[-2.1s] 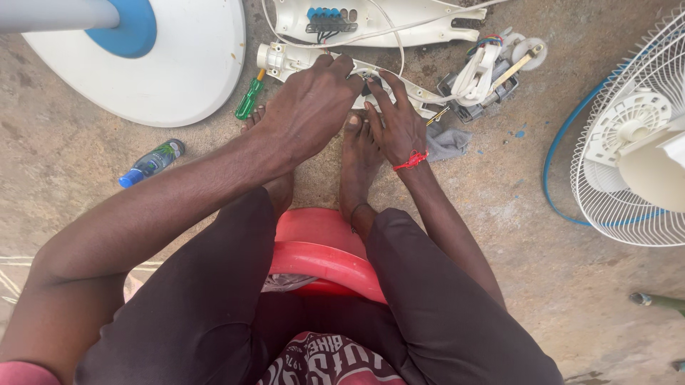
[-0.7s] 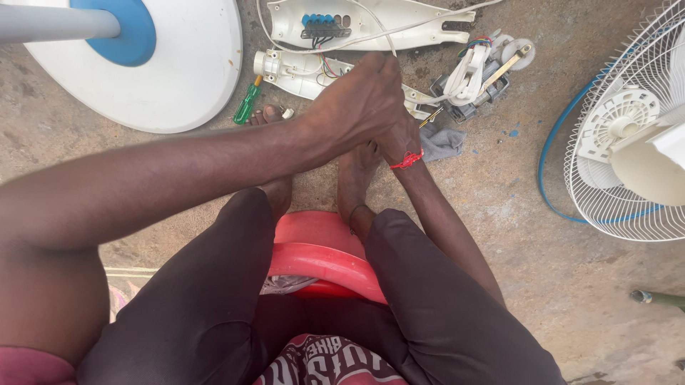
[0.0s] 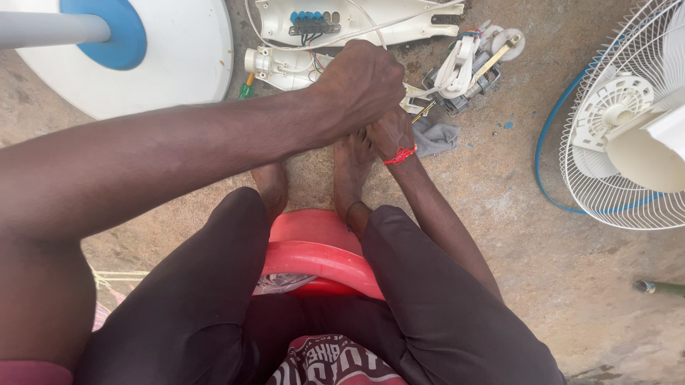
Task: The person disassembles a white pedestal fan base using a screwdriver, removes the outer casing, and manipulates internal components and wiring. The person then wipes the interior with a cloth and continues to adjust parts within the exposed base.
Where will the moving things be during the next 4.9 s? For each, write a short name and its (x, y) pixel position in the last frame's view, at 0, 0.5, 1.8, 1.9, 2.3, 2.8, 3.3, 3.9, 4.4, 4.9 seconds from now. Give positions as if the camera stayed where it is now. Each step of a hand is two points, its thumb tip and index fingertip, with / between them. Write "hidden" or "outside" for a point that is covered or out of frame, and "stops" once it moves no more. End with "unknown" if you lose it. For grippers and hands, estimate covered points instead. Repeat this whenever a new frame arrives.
white casing half with wires and black capacitor: (310, 71) (321, 72) (307, 65) (306, 69) (314, 66) (310, 64) (302, 69) (299, 65) (298, 64) (287, 65)
left hand: (358, 96)/(353, 93) (370, 94)/(368, 78) (369, 79)/(357, 72) (362, 82)/(346, 83) (374, 95)/(373, 72) (372, 102)/(395, 75) (367, 92)/(361, 73) (359, 95)/(370, 72) (362, 103)/(379, 79) (365, 86)/(367, 57)

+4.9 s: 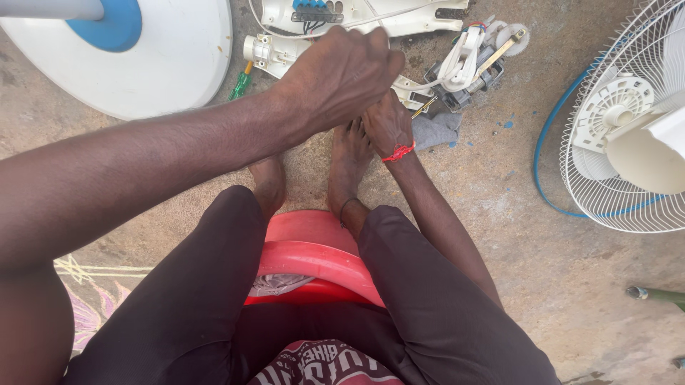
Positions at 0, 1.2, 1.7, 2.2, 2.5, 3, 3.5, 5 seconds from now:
green-handled screwdriver: hidden (345, 66) (281, 21) (282, 33) (263, 38) (250, 33) (250, 40) (254, 51)
white casing half with wires and black capacitor: (285, 57) (339, 91) (333, 68) (340, 73) stops
left hand: (365, 81)/(369, 50) (335, 65)/(318, 54) (276, 36)/(255, 26) (286, 48)/(261, 12) (275, 56)/(250, 26) (270, 53)/(239, 23) (270, 55)/(243, 31) (273, 63)/(251, 42)
right hand: (363, 106)/(367, 96) (358, 76)/(360, 60) (359, 54)/(366, 48) (365, 50)/(369, 48) (361, 63)/(377, 52) (372, 66)/(376, 51) (368, 66)/(373, 49) (367, 61)/(373, 48)

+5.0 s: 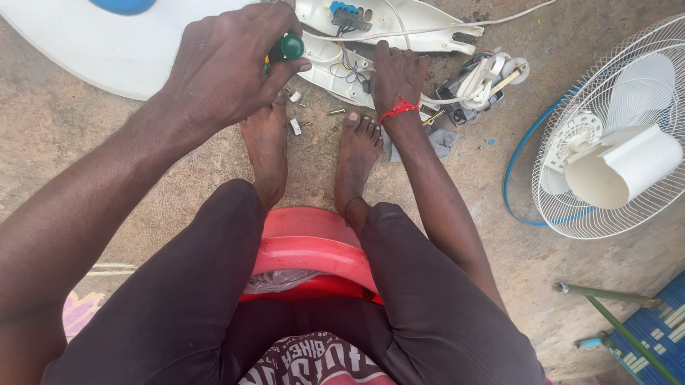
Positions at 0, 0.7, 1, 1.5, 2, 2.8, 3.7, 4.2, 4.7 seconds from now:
green-handled screwdriver: (289, 48) (288, 49) (285, 49) (280, 44) (307, 49) (320, 86) (276, 63) (279, 68) (268, 43)
left hand: (306, 64)/(288, 39) (304, 64)/(286, 42) (301, 64)/(284, 42) (301, 62)/(282, 36) (327, 63)/(320, 61) (343, 102)/(335, 98) (298, 79)/(289, 67) (287, 81)/(269, 57) (279, 62)/(280, 21)
right hand: (373, 71)/(381, 60) (371, 72)/(381, 59) (370, 74)/(384, 59) (378, 72)/(385, 60) (385, 94)/(404, 84) (390, 70)/(390, 60) (435, 43)/(436, 26) (454, 106)/(444, 123) (457, 103)/(446, 119)

